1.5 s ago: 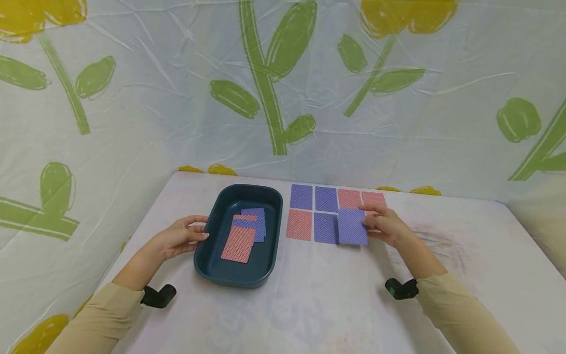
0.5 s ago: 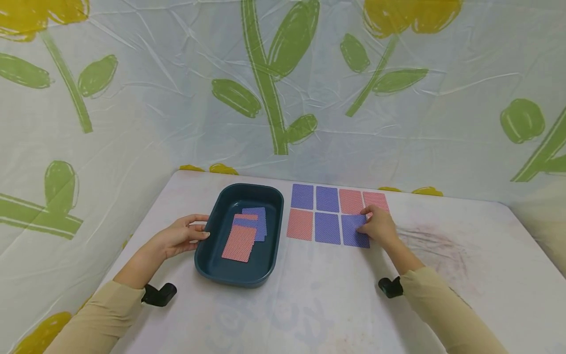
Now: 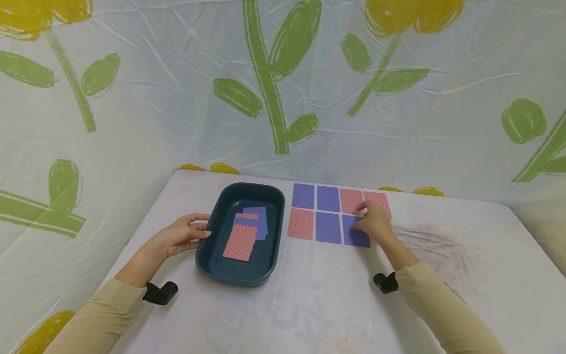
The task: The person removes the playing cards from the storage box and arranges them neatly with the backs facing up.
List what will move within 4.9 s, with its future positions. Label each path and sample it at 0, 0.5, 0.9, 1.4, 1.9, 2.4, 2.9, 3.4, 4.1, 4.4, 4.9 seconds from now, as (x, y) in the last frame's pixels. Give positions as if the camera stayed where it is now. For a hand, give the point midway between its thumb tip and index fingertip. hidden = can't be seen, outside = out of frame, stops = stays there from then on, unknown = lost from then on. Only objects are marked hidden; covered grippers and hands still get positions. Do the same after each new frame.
red-backed playing card: (240, 243) (240, 243) (240, 243) (240, 243) (240, 243) (238, 242) (236, 245) (234, 247) stops
right hand: (365, 219) (338, 205) (311, 201) (278, 205) (260, 215) (250, 231) (252, 241) (248, 241) (246, 241) stops

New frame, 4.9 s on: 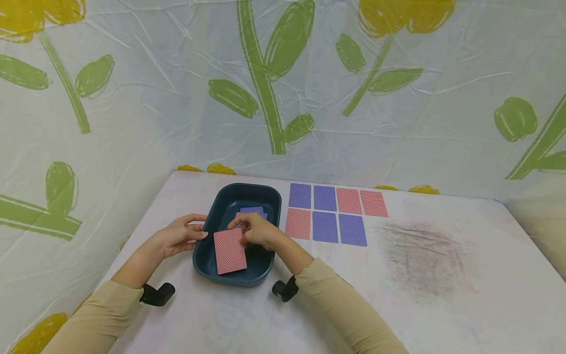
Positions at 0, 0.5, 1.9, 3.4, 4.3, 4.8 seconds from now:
red-backed playing card: (230, 251) (230, 248) (256, 234) (337, 213) (384, 227) (382, 234)
right hand: (243, 237) (244, 235) (271, 219) (352, 200) (396, 215) (396, 222)

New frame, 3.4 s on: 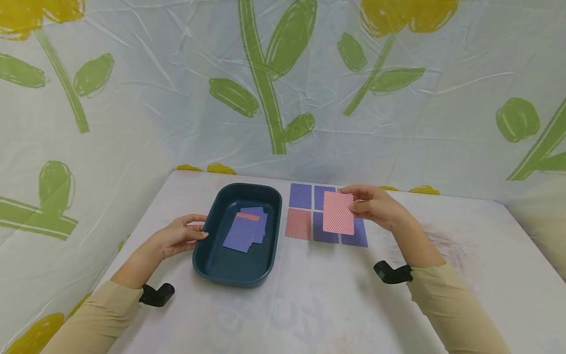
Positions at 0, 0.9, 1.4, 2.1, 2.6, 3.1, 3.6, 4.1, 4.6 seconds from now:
red-backed playing card: (338, 213) (385, 227) (383, 234) stops
right hand: (353, 200) (397, 216) (397, 223) (392, 224) (391, 222) (364, 206) (325, 194) (284, 195) (263, 204)

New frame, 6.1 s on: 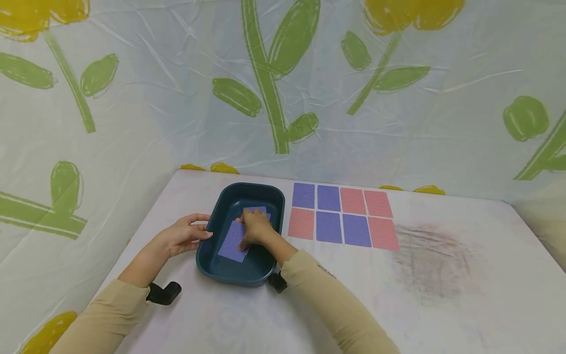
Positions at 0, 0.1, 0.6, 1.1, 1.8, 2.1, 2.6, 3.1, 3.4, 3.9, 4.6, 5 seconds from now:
blue-backed playing card: (234, 242) (234, 242) (234, 246) (231, 247) (252, 237) (263, 235) (280, 233) (295, 239) (299, 244) (299, 255) (298, 260) (299, 260)
right hand: (249, 238) (248, 237) (248, 235) (246, 231) (267, 219) (279, 218) (298, 217) (312, 222) (317, 228) (315, 241) (309, 247) (309, 248)

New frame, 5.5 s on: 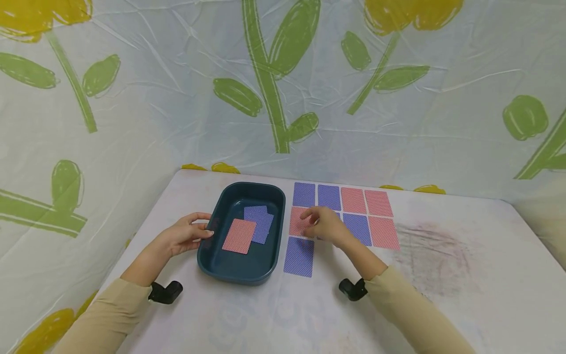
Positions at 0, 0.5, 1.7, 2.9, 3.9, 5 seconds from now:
red-backed playing card: (240, 236) (240, 236) (238, 236) (235, 236) (245, 224) (278, 223)
right hand: (310, 226) (293, 203) (252, 225) (252, 223) (262, 208) (295, 206)

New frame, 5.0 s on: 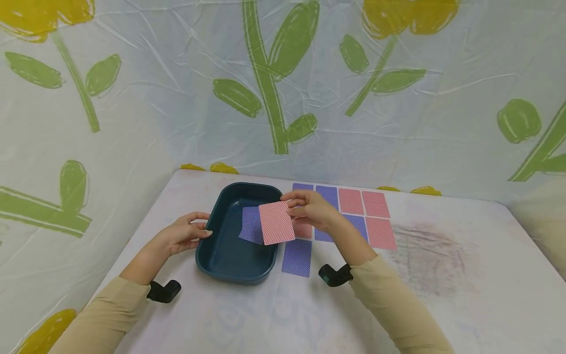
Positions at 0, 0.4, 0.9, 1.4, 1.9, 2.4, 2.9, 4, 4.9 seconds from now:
red-backed playing card: (277, 222) (293, 228) (317, 243) (333, 257) (334, 262) (331, 264) (331, 262) (318, 267) (318, 267)
right hand: (293, 206) (311, 212) (335, 228) (352, 244) (349, 254) (345, 253) (344, 253) (323, 219) (268, 198)

